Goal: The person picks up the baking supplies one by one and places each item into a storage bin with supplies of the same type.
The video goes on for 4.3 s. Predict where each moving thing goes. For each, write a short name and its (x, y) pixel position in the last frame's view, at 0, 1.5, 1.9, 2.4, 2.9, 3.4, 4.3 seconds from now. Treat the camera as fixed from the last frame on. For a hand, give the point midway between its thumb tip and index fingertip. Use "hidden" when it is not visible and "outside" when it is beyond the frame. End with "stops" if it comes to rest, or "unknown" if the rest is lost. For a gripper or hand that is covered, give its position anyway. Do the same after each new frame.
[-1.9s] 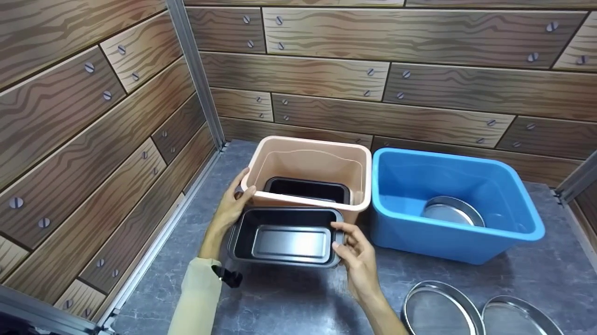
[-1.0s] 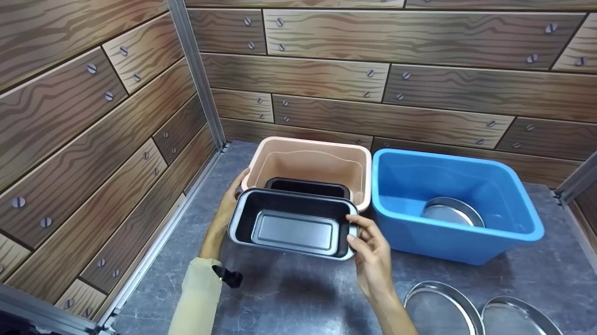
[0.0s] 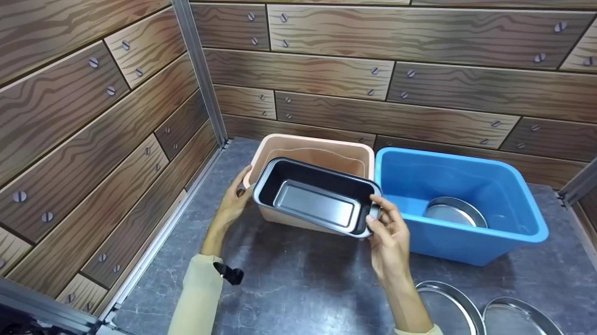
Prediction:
black rectangular loaf pan: (316, 198) (331, 184) (329, 178) (325, 175) (323, 172) (321, 172) (320, 182)
right hand: (376, 209) (384, 197) (380, 192) (377, 188) (372, 184) (366, 181) (356, 180)

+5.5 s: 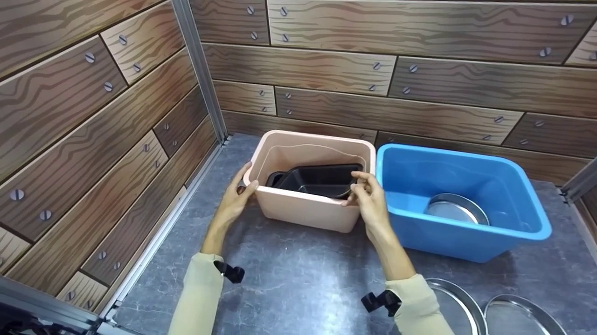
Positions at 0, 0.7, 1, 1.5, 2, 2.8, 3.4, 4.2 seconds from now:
left hand: (264, 177) (264, 178) (265, 177) (265, 177) (264, 177) (265, 177) (261, 179) (276, 209)
right hand: (359, 184) (367, 179) (381, 188) (468, 203) (547, 212) (526, 218) stops

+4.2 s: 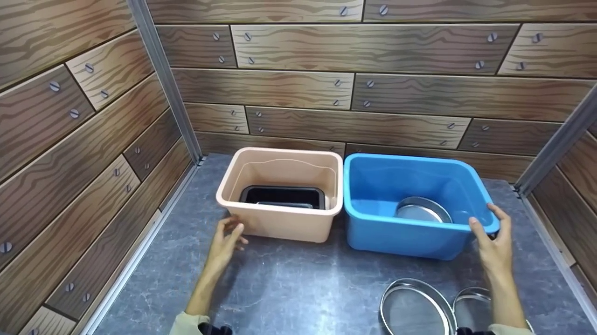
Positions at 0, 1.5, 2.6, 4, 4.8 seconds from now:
round steel flour sieve: (416, 313) (416, 313) (416, 313) (414, 308) (408, 303)
left hand: (251, 224) (371, 289) (393, 313) (389, 322) (386, 313)

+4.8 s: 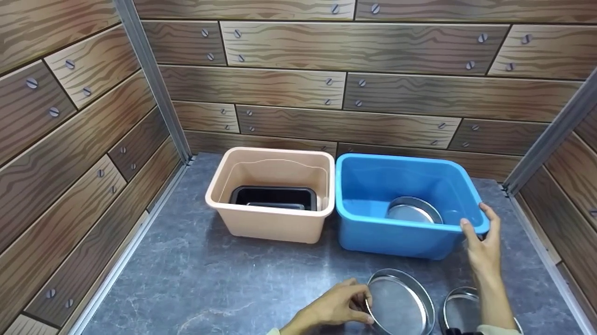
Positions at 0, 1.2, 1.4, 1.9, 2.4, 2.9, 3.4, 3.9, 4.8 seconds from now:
round steel flour sieve: (399, 304) (391, 295) (391, 292) (392, 284) (398, 284) (395, 257) (392, 234) (390, 220) (385, 205)
left hand: (378, 314) (371, 303) (370, 300) (368, 292) (373, 290) (368, 268) (367, 249) (367, 236) (368, 221)

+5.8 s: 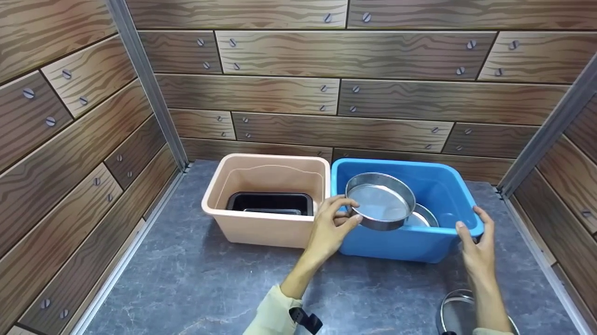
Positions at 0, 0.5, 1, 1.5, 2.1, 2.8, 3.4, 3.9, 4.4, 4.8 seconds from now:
round steel flour sieve: (380, 201) (378, 198) (377, 198) (373, 197) (370, 201) (367, 206) (361, 213) (356, 211) stops
left hand: (367, 214) (368, 210) (368, 207) (369, 207) (371, 210) (373, 213) (373, 212) (381, 232) (393, 250) (404, 269)

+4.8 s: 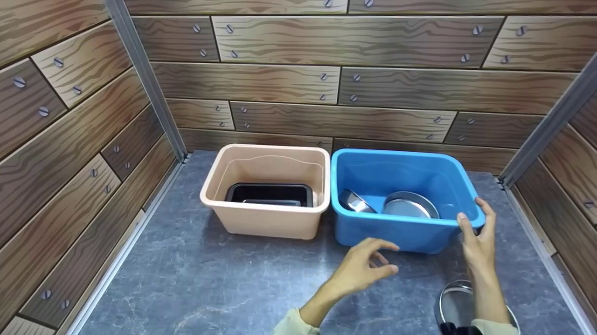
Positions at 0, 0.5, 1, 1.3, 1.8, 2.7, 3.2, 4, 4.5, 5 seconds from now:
round steel flour sieve: (465, 307) (465, 307) (465, 307) (465, 307) (465, 307) (463, 309) (452, 305) (442, 298) (430, 285) (418, 279)
left hand: (404, 260) (413, 273) (422, 283) (428, 293) (441, 305) (439, 310) (430, 308) (420, 302) (412, 293) (399, 288)

